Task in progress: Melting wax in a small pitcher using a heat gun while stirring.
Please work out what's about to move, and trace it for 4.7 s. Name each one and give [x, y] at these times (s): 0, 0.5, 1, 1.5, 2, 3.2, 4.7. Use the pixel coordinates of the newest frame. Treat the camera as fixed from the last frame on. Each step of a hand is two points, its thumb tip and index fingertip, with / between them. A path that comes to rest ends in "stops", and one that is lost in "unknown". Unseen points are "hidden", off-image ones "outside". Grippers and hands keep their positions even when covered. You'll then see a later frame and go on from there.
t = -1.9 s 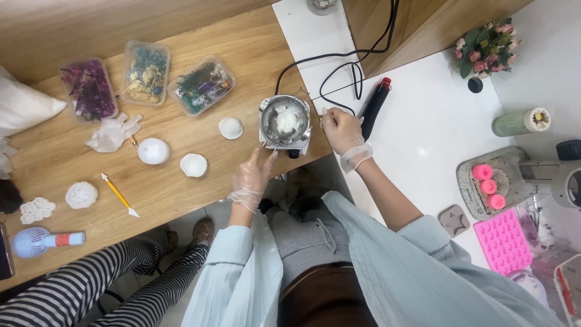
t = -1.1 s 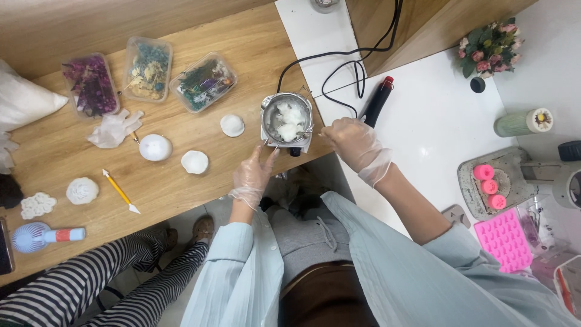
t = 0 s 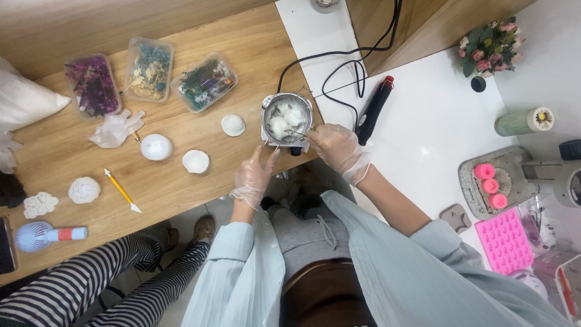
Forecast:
thin metal stirring spoon: [300, 134] [305, 130] [303, 128] [304, 135] [311, 126] [313, 122] [296, 112]
left hand: [277, 154]/[262, 147] [288, 152]/[276, 162] [282, 151]/[271, 163] [256, 173]/[248, 184] [294, 157]/[286, 172] [292, 159]/[283, 174] [293, 163]/[283, 179]
right hand: [308, 140]/[309, 136] [316, 139]/[319, 143] [312, 126]/[319, 134] [312, 134]/[303, 145] [317, 127]/[318, 135] [326, 128]/[333, 126] [311, 107]/[312, 105]

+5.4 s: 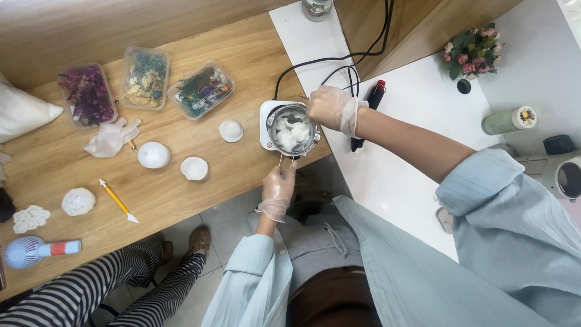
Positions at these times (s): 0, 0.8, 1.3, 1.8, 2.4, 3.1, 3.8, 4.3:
thin metal stirring spoon: [300, 116] [317, 136] [310, 134] [308, 128] [309, 129] [309, 134] [313, 134] [317, 132]
right hand: [319, 116]/[320, 115] [328, 136]/[330, 144] [317, 132]/[307, 139] [316, 134]/[309, 140] [317, 134]/[309, 138] [316, 142]/[309, 142] [324, 144]/[315, 139] [337, 138]/[335, 135]

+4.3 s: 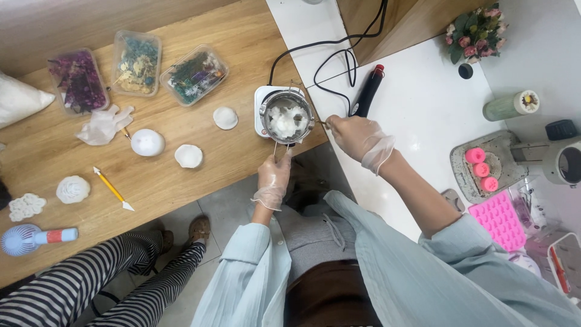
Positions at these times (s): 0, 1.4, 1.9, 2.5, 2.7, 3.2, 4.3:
thin metal stirring spoon: [313, 121] [299, 103] [298, 109] [307, 126] [302, 128] [316, 118] [314, 124]
right hand: [333, 127]/[331, 124] [317, 106]/[319, 106] [315, 120]/[318, 117] [313, 128]/[311, 129] [306, 129]/[312, 134] [330, 117]/[327, 113] [325, 125]/[321, 121]

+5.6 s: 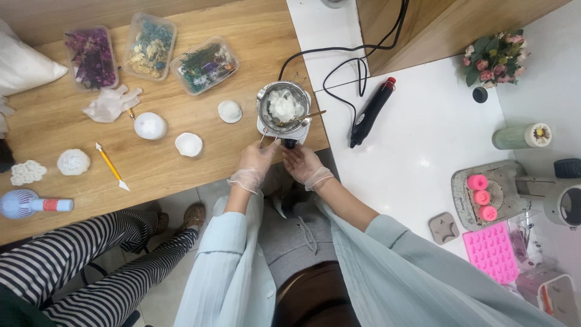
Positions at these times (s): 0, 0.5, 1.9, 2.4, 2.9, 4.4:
right hand: [298, 144]/[290, 145] [298, 144]/[289, 144] [293, 146]/[295, 142] [287, 142]/[300, 142] [284, 139]/[294, 143] [300, 141]/[286, 144]

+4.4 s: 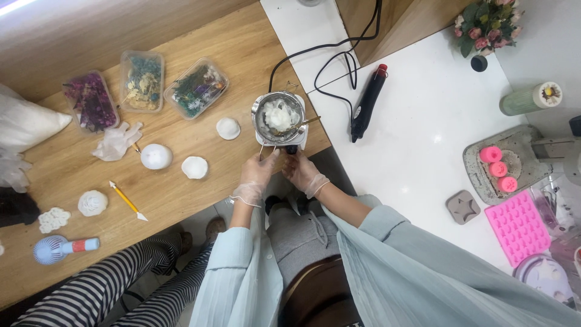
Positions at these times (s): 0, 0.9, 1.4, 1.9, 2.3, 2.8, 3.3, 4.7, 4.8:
thin metal stirring spoon: [304, 123] [304, 123] [296, 121] [300, 123] [291, 131] [287, 129] [277, 123] [280, 117] [275, 117]
right hand: [297, 147]/[284, 152] [304, 154]/[301, 153] [299, 112]/[295, 112] [308, 126]/[306, 119] [298, 127]/[298, 132] [296, 119]/[289, 127] [298, 113]/[286, 120] [294, 110]/[289, 110] [288, 115]/[282, 113]

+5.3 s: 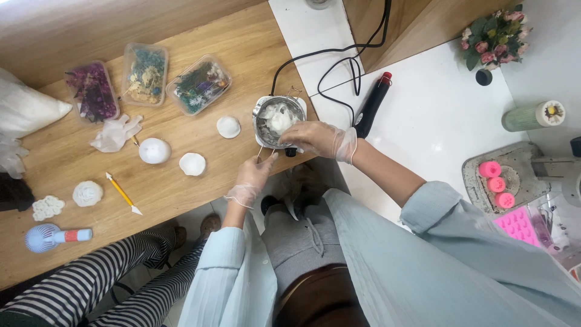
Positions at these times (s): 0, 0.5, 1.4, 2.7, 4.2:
thin metal stirring spoon: [274, 134] [282, 136] [285, 137] [287, 118] [297, 124]
right hand: [293, 146]/[280, 140] [304, 146]/[289, 144] [306, 146]/[293, 147] [302, 131]/[290, 128] [305, 130]/[298, 122]

